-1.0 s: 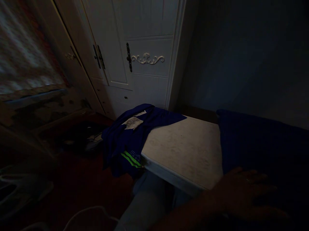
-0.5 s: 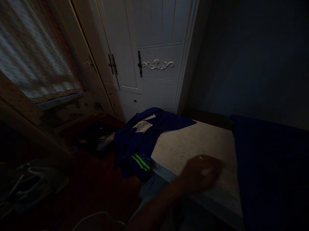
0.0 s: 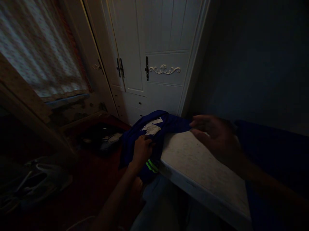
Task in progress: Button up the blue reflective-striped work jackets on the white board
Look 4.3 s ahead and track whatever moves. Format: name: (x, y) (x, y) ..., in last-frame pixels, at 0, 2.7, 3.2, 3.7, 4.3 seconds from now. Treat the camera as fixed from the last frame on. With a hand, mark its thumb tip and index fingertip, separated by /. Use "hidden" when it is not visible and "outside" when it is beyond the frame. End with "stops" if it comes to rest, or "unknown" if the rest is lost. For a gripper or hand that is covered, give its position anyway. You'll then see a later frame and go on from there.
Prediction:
blue work jacket with reflective stripes: (150, 137) (180, 174) (180, 197) (203, 214) (192, 214)
left hand: (155, 145)/(154, 146) (166, 145)/(170, 135) (186, 156)/(187, 133) (189, 142)/(195, 142) (201, 182)/(202, 122)
right hand: (186, 133)/(185, 121) outside unknown

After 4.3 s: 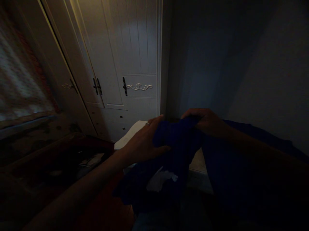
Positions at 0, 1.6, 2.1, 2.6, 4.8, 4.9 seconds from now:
blue work jacket with reflective stripes: (164, 164) (168, 118) (181, 132) (175, 139) (167, 147) (167, 152)
left hand: (167, 148)/(164, 118) (89, 52)/(84, 68) (80, 31)/(88, 56) (117, 72)/(112, 75) unknown

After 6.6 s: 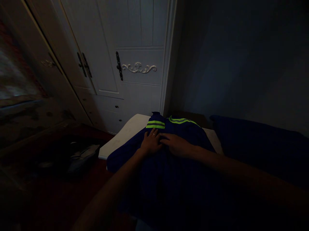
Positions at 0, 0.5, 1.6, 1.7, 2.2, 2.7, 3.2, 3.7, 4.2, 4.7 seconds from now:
blue work jacket with reflective stripes: (171, 164) (170, 169) (169, 171) (168, 173) (168, 181) (174, 186) (177, 192) (181, 200) stops
left hand: (163, 143)/(161, 134) (157, 156)/(157, 150) (147, 210)/(145, 200) (151, 218)/(146, 200) (162, 218)/(141, 202) (171, 227)/(178, 215) outside/(179, 229) outside outside outside
right hand: (169, 146)/(159, 143) (186, 187)/(176, 171) (181, 208)/(179, 187) (180, 205)/(180, 189) (198, 201)/(201, 200) outside/(202, 218) outside outside outside outside

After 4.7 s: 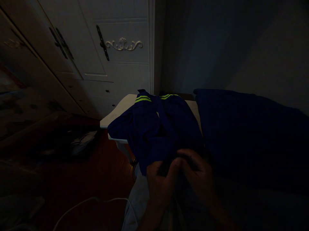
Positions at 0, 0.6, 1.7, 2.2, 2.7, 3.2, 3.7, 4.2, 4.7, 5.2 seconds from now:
left hand: (176, 158)/(174, 160) (169, 153)/(165, 154) (168, 157)/(167, 156) (172, 159)/(169, 156) (173, 161)/(173, 166) (158, 149)/(162, 147) (160, 152)/(156, 148) unknown
right hand: (179, 157)/(175, 154) (175, 155)/(172, 147) (176, 159)/(169, 157) (176, 157)/(171, 156) (176, 152)/(175, 158) (173, 170)/(174, 177) (170, 152)/(172, 147) (174, 151)/(172, 150) (172, 153)/(169, 152) (171, 155)/(164, 150)

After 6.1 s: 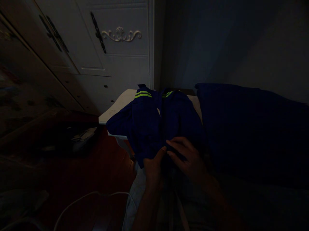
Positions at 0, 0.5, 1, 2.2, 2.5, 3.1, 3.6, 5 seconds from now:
right hand: (170, 151)/(165, 142) (169, 148)/(164, 144) (169, 149)/(166, 145) (172, 144)/(169, 144) (171, 148)/(166, 144) (169, 148)/(167, 144) (170, 149)/(169, 146) (171, 144)/(169, 147)

